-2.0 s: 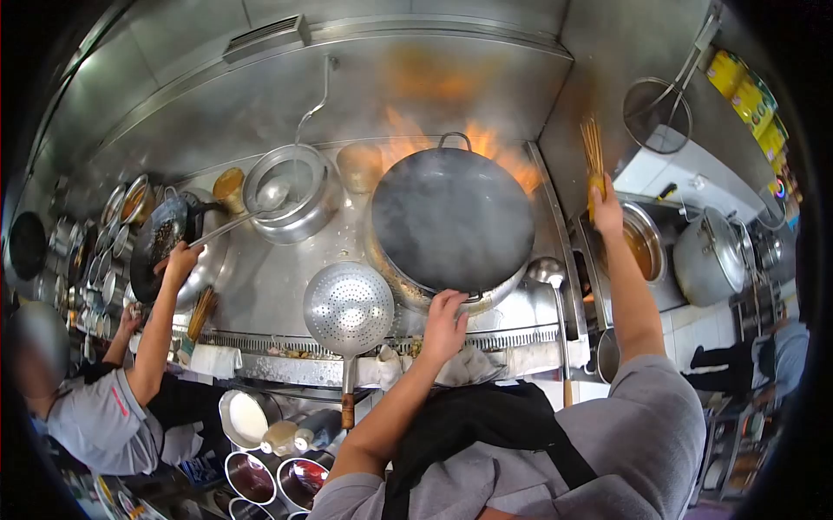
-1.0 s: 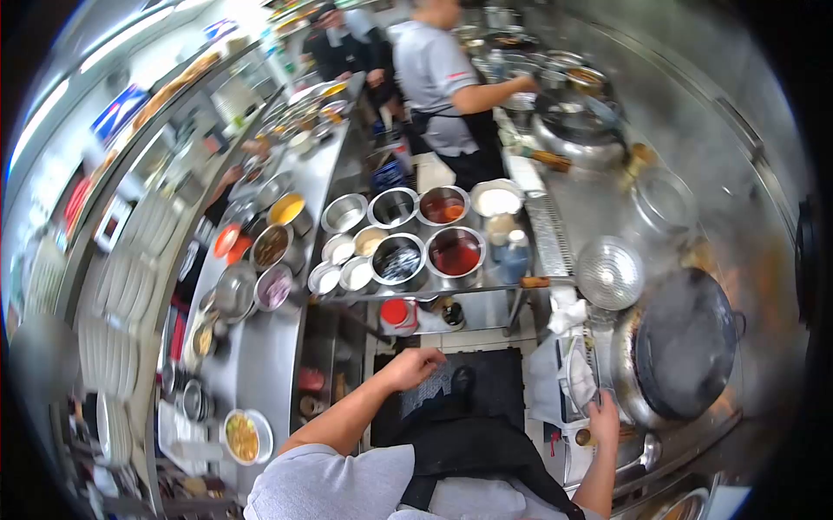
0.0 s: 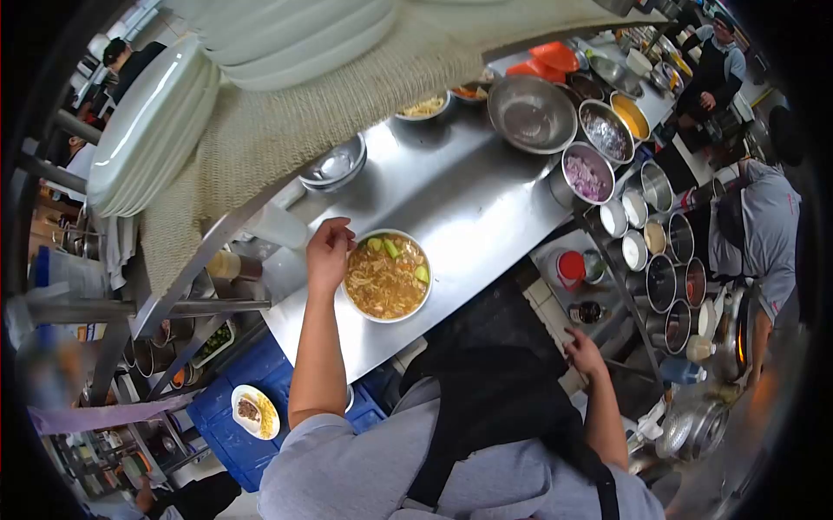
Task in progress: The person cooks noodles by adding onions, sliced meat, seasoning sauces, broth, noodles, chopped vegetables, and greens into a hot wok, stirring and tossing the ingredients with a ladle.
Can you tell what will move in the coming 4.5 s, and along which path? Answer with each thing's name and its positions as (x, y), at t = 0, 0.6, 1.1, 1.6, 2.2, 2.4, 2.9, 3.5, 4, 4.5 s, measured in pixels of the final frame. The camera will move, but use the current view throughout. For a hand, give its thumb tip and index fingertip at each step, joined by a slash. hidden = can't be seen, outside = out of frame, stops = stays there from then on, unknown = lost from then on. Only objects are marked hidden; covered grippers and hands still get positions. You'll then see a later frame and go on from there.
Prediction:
long steel ladle with wooden grip: hidden hidden hidden outside outside outside outside outside (675, 476) (629, 249)
left hand: (342, 232)/(348, 223) (373, 202)/(379, 195) (586, 221)/(589, 217) (618, 482)/(617, 484) (634, 500)/(637, 506) (636, 500)/(641, 507) (633, 506)/(639, 511) (633, 460)/(636, 462) (560, 317)/(561, 304) (560, 228)/(559, 218)
right hand: (564, 347)/(567, 333) (575, 380)/(577, 372) (546, 496)/(549, 497) (531, 512)/(526, 517) outside outside outside outside (650, 491)/(659, 482) (621, 355)/(641, 320)

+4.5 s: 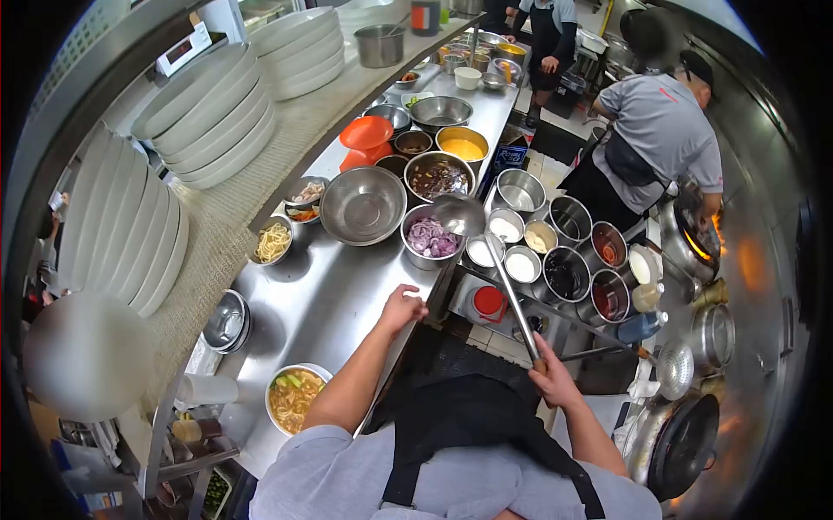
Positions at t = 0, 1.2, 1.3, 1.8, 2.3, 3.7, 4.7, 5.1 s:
long steel ladle with wooden grip: (501, 276) (490, 275) (487, 273) (478, 277) (529, 302) (688, 490) (694, 475) (684, 475)
small steel meat bowl: (306, 191) (306, 191) (306, 191) (312, 191) (300, 191) (671, 397) (675, 430) (668, 423)
portion of sliced red onion: hidden (429, 225) (427, 226) (422, 224) (493, 208) (705, 452) (700, 456) (693, 469)
sliced meat: (307, 192) (307, 192) (307, 192) (312, 192) (302, 192) (671, 402) (674, 435) (667, 428)
left hand: (420, 300)/(418, 290) (407, 260)/(401, 264) (404, 261)/(399, 264) (291, 192)/(295, 202) (296, 199)/(279, 206) (672, 388)/(673, 386) (677, 421)/(680, 419) (670, 418)/(671, 416)
right hand: (530, 377)/(537, 336) (535, 360)/(528, 317) (533, 361)/(526, 318) (526, 365)/(511, 332) (557, 405)/(535, 373) (654, 494)/(671, 497) (657, 495)/(676, 488) (652, 496)/(672, 485)

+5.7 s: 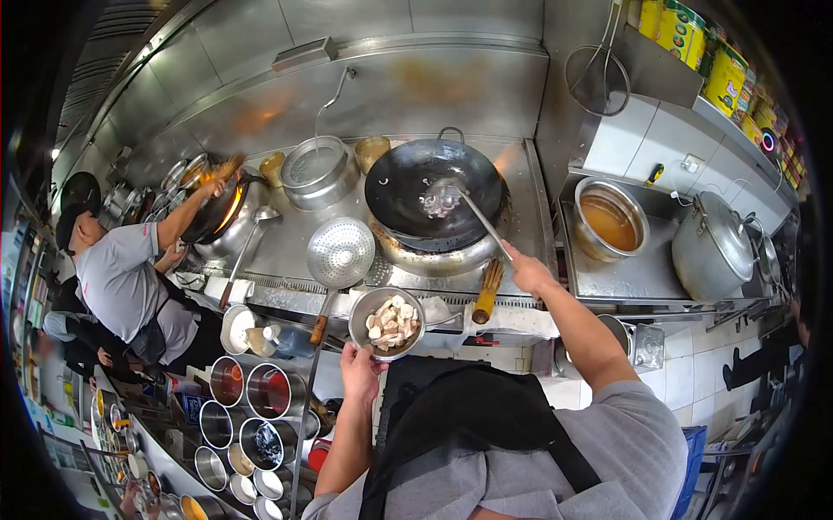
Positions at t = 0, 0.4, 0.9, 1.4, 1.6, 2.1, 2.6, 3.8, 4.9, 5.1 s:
long steel ladle with wooden grip: (480, 218) (475, 223) (474, 237) (453, 213) (425, 233) (401, 199) (455, 203) (507, 219) (445, 234) (490, 227)
small steel meat bowl: (387, 322) (367, 320) (351, 323) (311, 312) (298, 307) (308, 282) (307, 249) (444, 172) (294, 263) (322, 176)
portion of sliced red onion: (439, 203) (435, 203) (425, 195) (423, 196) (390, 210) (411, 195) (409, 189) hidden hidden hidden
sliced meat: (392, 322) (383, 320) (379, 322) (348, 316) (341, 316) (360, 297) (344, 262) (441, 204) (441, 204) (440, 211)
left hand: (369, 345)/(366, 342) (356, 340)/(354, 338) (347, 343)/(345, 341) (315, 335)/(314, 333) (305, 332)/(304, 330) (319, 306)/(317, 305) (308, 272)/(307, 271) (421, 201)/(418, 196) (293, 305)/(289, 309) (336, 212)/(332, 213)
right hand: (520, 274)/(507, 239) (520, 283)/(503, 247) (521, 300)/(508, 261) (461, 262)/(470, 229) (455, 292)/(452, 256) (423, 251)/(426, 215) (490, 262)/(479, 226) (548, 284)/(547, 251) (519, 295)/(510, 269) (551, 295)/(546, 268)

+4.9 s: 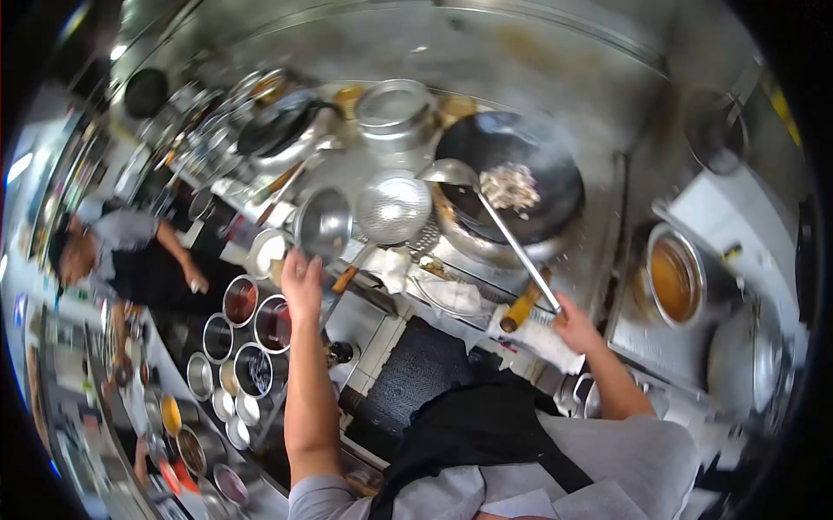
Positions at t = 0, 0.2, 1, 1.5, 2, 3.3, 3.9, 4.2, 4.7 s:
black wok: (509, 177) (509, 177) (509, 177) (509, 177) (509, 177) (488, 198) (508, 169) (517, 175) (517, 175)
long steel ladle with wooden grip: (504, 231) (553, 242) (360, 326) (301, 360) (276, 358) (529, 259) (570, 345) (563, 463) (601, 436)
small steel meat bowl: (323, 225) (376, 138) (293, 391) outside outside hidden hidden hidden hidden
sliced meat: (509, 187) (508, 199) (501, 194) (501, 194) (501, 194) (487, 211) hidden hidden hidden
left hand: (317, 261)/(311, 264) (388, 177)/(382, 178) (318, 396)/(315, 409) outside (280, 419)/(284, 414) (478, 263)/(472, 255) (481, 230)/(484, 214) (514, 158)/(524, 128) (733, 340)/(758, 299)
right hand: (554, 326)/(556, 295) (585, 341)/(592, 310) (440, 368)/(420, 348) (344, 383)/(325, 353) (325, 391)/(309, 365) (498, 379)/(526, 342) (505, 424)/(549, 402) (499, 486)/(532, 489) (588, 439)/(589, 434)

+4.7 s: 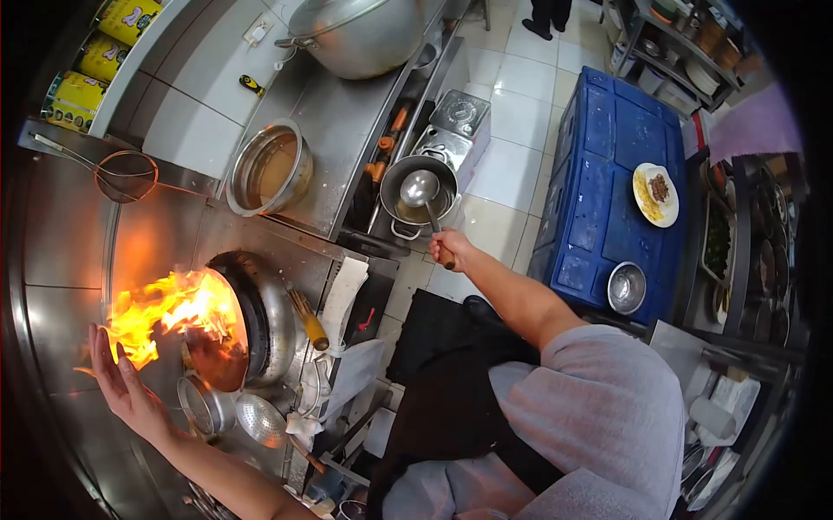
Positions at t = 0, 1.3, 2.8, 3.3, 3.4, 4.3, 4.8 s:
long steel ladle with wooden grip: (431, 217) (433, 209) (229, 384) (214, 343) (205, 333) (232, 312) (414, 253)
sliced meat: hidden (216, 317) (216, 317) (214, 330) (215, 324) (227, 330) (227, 330)
left hand: (117, 357)/(98, 331) (173, 456)/(140, 436) (237, 385)/(234, 384) (239, 383)/(240, 384) (235, 378)/(236, 380) (239, 376)/(239, 376) (250, 372)/(239, 367)
right hand: (432, 237)/(432, 231) (437, 228)/(440, 219) (249, 410)/(244, 391) (253, 351)/(227, 336) (244, 346)/(220, 326) (293, 331)/(265, 317) (445, 329)/(448, 286)

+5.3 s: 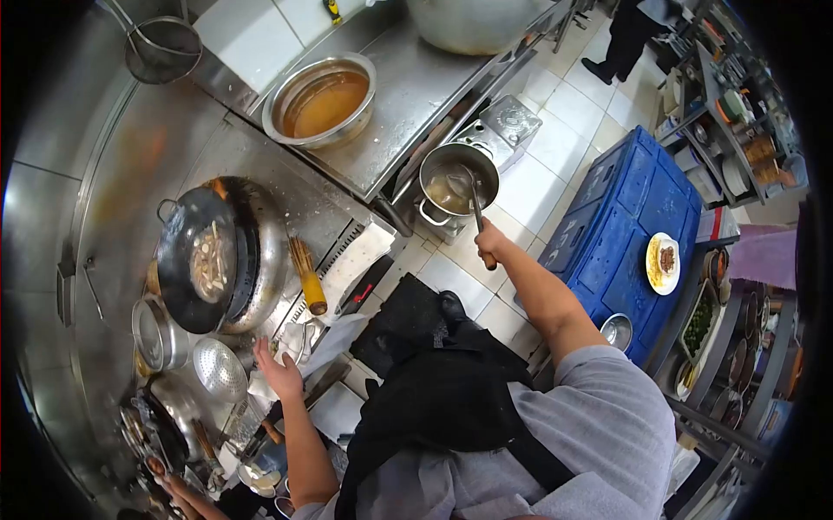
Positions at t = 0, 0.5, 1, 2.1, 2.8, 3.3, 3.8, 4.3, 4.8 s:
long steel ladle with wooden grip: (476, 211) (495, 219) (321, 314) (196, 338) outside outside outside outside outside
white towel: (333, 343) hidden hidden (316, 435) (333, 509) hidden hidden hidden hidden
left hand: (284, 357)/(265, 339) (346, 407)/(341, 399) (321, 376)/(322, 371) (381, 449)/(366, 448) outside outside outside outside outside
right hand: (479, 239)/(480, 221) (510, 271)/(516, 239) (370, 393)/(370, 339) (227, 328)/(220, 329) (309, 514)/(307, 509) outside outside/(296, 517) outside/(304, 518) outside/(315, 519)

